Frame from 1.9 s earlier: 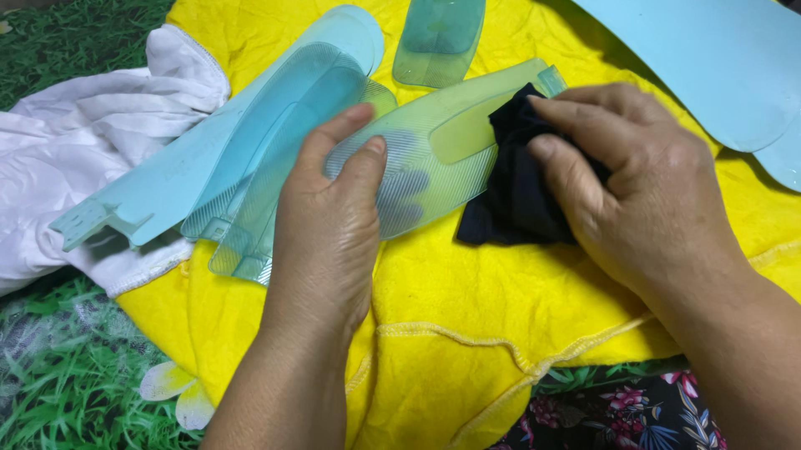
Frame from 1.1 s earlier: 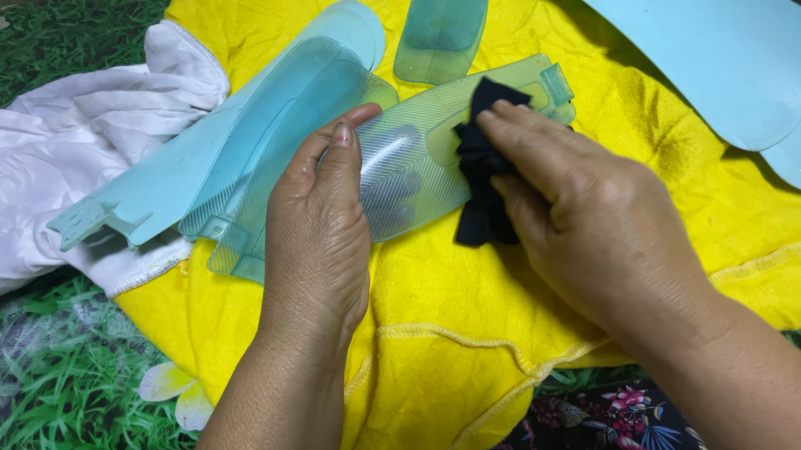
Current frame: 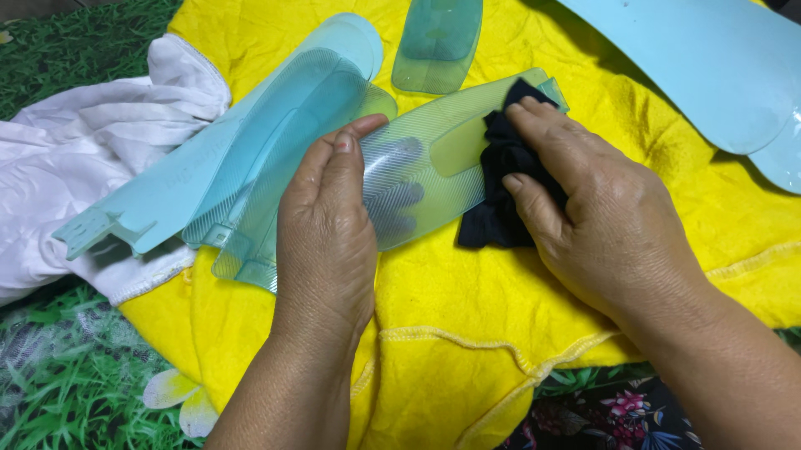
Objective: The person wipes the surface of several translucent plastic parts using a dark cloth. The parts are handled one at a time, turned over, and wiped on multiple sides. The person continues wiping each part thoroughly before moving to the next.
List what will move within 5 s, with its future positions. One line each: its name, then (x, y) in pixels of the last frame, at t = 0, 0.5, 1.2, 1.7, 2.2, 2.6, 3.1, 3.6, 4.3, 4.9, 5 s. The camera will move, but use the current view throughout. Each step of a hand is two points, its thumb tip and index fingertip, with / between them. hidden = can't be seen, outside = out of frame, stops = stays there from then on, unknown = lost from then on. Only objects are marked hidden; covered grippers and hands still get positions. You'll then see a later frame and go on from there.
translucent teal ribbed plastic fan blade: (446, 160) (449, 158) (451, 165) (448, 166) (449, 166) (430, 161) (399, 181) (438, 167) stops
dark cloth: (501, 177) (511, 180) (544, 177) (519, 184) (519, 177) (466, 170) (434, 173) (492, 170) (482, 168) (477, 163) (474, 162)
left hand: (341, 134)/(387, 126) (354, 136)/(392, 128) (348, 136)/(391, 130) (370, 133)/(396, 128) (361, 132)/(405, 122) (304, 112)/(401, 109) (324, 122)/(397, 119) (324, 124)/(399, 115) (323, 126)/(396, 120) stops
right hand: (509, 187)/(514, 111) (515, 170)/(534, 106) (566, 142)/(575, 85) (527, 164)/(534, 106) (530, 165)/(538, 103) (488, 198)/(468, 135) (459, 221)/(435, 153) (493, 169)/(493, 103) (484, 180)/(483, 106) (466, 191)/(466, 95) (475, 178)/(470, 90)

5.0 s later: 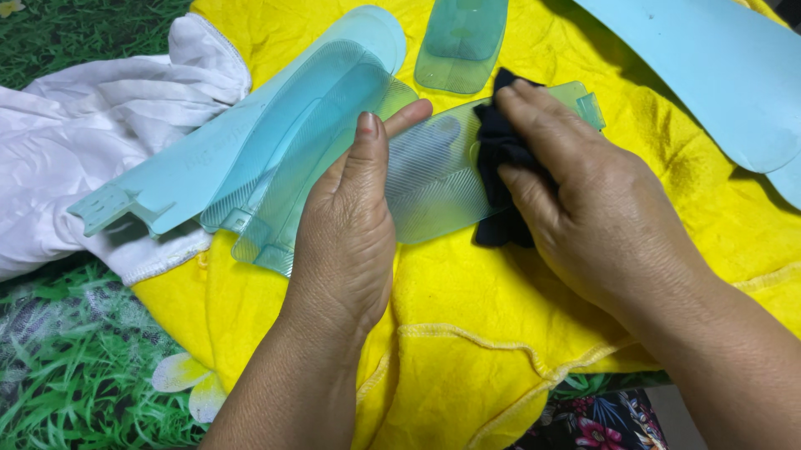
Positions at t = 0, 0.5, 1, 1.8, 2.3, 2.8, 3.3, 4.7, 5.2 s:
translucent teal ribbed plastic fan blade: (463, 165) (478, 141) (466, 171) (492, 168) (486, 185) (484, 189) stops
dark cloth: (501, 162) (478, 175) (524, 184) (656, 149) (584, 182) (530, 197) (534, 198) (538, 193) (523, 177)
left hand: (359, 119)/(428, 118) (321, 112)/(404, 121) (415, 152)/(430, 129) (517, 236)/(466, 126) (516, 232)/(481, 139) (515, 236)/(471, 158) (525, 235)/(475, 154) (526, 237)/(474, 136) (519, 235)/(474, 136)
right hand: (500, 178)/(502, 91) (424, 257)/(367, 188) (532, 162)/(535, 116) (704, 75)/(678, 70) (590, 112)/(592, 108) (540, 204)/(536, 164) (546, 188)/(544, 150) (553, 203)/(553, 161) (522, 190)/(533, 144)

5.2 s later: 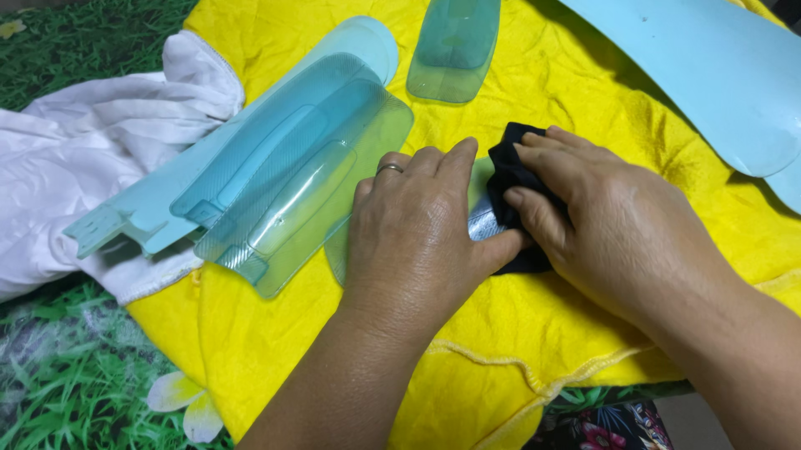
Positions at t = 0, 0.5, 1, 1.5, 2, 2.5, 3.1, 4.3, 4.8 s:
translucent teal ribbed plastic fan blade: (478, 202) (481, 202) (460, 214) (436, 209) (450, 201) (442, 194) (420, 199) (445, 205) (452, 204)
dark cloth: (516, 185) (519, 192) (519, 206) (471, 206) (495, 205) (480, 200) (457, 199) (494, 166) (532, 175)
left hand: (512, 243)/(465, 146) (516, 248)/(468, 147) (418, 283)/(400, 188) (454, 246)/(420, 189) (463, 242)/(407, 181) (450, 221)/(399, 170) (421, 212)/(412, 227) (412, 206)/(408, 228) (387, 180)/(393, 218)
right hand: (514, 198)/(525, 153) (528, 189)/(529, 152) (523, 192)/(522, 151) (490, 214)/(486, 166) (513, 212)/(511, 165) (500, 211)/(494, 150) (463, 207)/(433, 147) (493, 177)/(489, 110) (539, 158)/(539, 93)

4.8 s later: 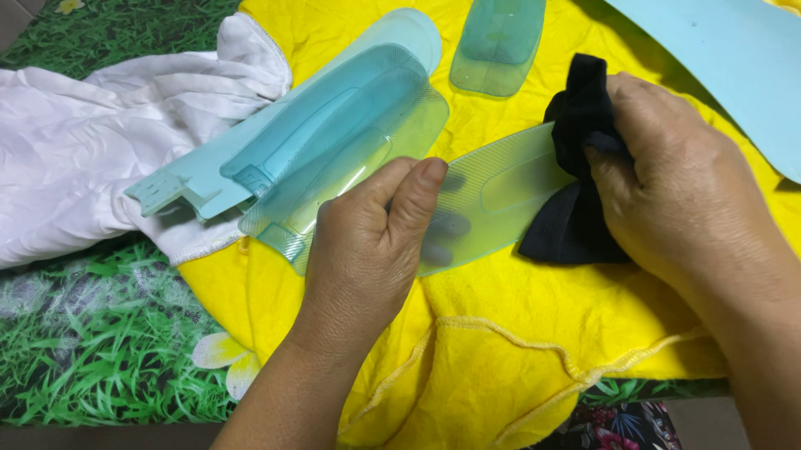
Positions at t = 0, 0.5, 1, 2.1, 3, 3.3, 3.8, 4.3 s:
translucent teal ribbed plastic fan blade: (501, 190) (471, 236) (496, 202) (505, 157) (491, 189) (461, 212) (494, 191) (486, 200)
dark cloth: (579, 169) (504, 174) (552, 169) (487, 196) (556, 173) (510, 172) (552, 164) (526, 175)
left hand: (440, 161)/(437, 202) (437, 161)/(423, 207) (433, 165)/(426, 208) (366, 126)/(449, 136) (437, 146)/(468, 156) (437, 142)/(463, 152) (433, 146)/(468, 159) (445, 177)/(439, 144)
right hand: (589, 152)/(596, 84) (517, 241)/(501, 130) (562, 175)/(591, 107) (478, 304)/(434, 224) (566, 179)/(591, 148) (482, 248)/(537, 131) (531, 190)/(585, 120) (527, 217)/(544, 154)

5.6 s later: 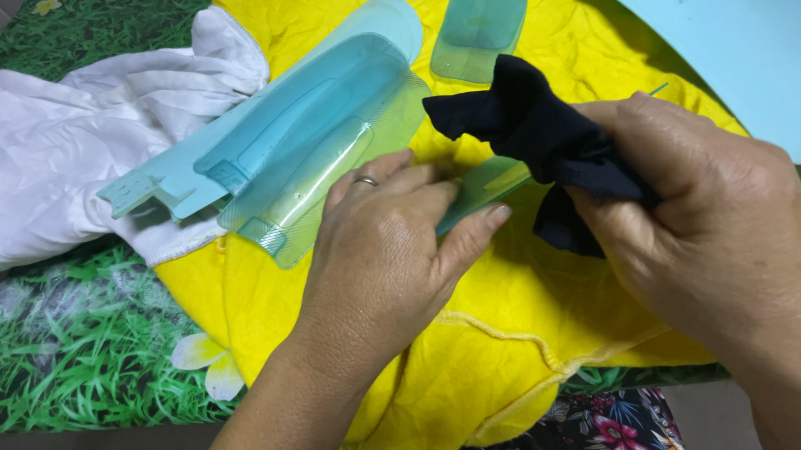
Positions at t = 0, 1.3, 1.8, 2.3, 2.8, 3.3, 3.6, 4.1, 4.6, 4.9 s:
translucent teal ribbed plastic fan blade: (503, 175) (433, 212) (401, 229) (421, 166) (508, 105) (426, 165) (438, 176) (489, 172) (502, 176) (481, 181)
dark cloth: (551, 140) (469, 147) (461, 161) (494, 162) (436, 161) (494, 157) (505, 157) (565, 132) (575, 123) (545, 133)
left hand: (493, 225)/(442, 214) (406, 120)/(412, 170) (316, 97)/(366, 102) (303, 42)/(419, 51) (305, 81)/(439, 75) (397, 105)/(428, 85) (409, 119)/(439, 95) (404, 118)/(432, 95) (417, 113)/(441, 94) (350, 80)/(400, 46)
right hand: (568, 179)/(562, 122) (525, 209)/(471, 100) (472, 240)/(471, 130) (506, 238)/(498, 147) (427, 269)/(407, 153) (489, 217)/(501, 129) (506, 225)/(517, 132) (557, 195)/(571, 141) (569, 156)/(591, 135) (514, 207)/(521, 137)

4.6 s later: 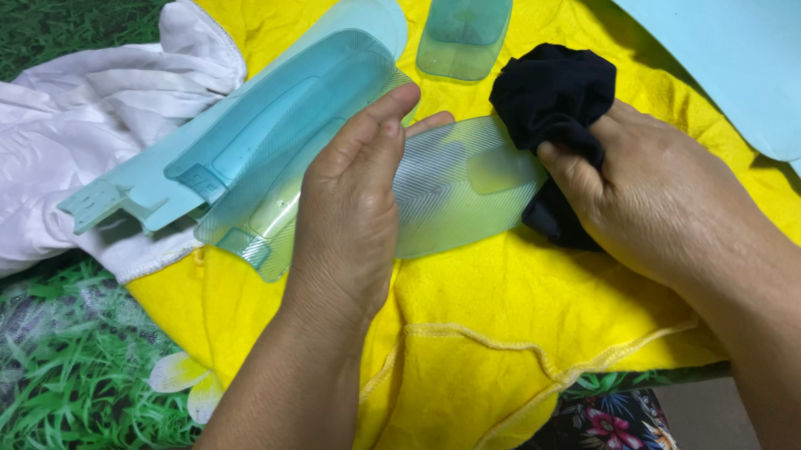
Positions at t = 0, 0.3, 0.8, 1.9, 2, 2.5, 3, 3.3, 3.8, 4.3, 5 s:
translucent teal ribbed plastic fan blade: (482, 177) (459, 186) (523, 125) (477, 187) (477, 189) (430, 206) (432, 221) (450, 206) (460, 217) (505, 182) (506, 178)
dark cloth: (554, 119) (524, 131) (459, 177) (554, 139) (548, 135) (497, 159) (490, 166) (508, 155) (505, 168) (563, 195) (537, 208)
left hand: (389, 115)/(415, 92) (306, 83)/(368, 43) (284, 79)/(364, 62) (312, 85)/(364, 54) (313, 87)/(365, 56) (314, 84)/(367, 61) (303, 89)/(355, 62) (313, 90)/(356, 55) (316, 83)/(370, 58) (338, 72)/(383, 52) (372, 74)/(404, 57)
right hand: (550, 153)/(571, 131) (495, 209)/(500, 136) (469, 260)/(441, 188) (549, 193)/(573, 144) (540, 174)/(568, 133) (469, 243)/(473, 163) (491, 235)/(476, 150) (491, 240)/(488, 154) (526, 217)/(507, 148) (546, 235)/(559, 139) (508, 231)/(529, 135)

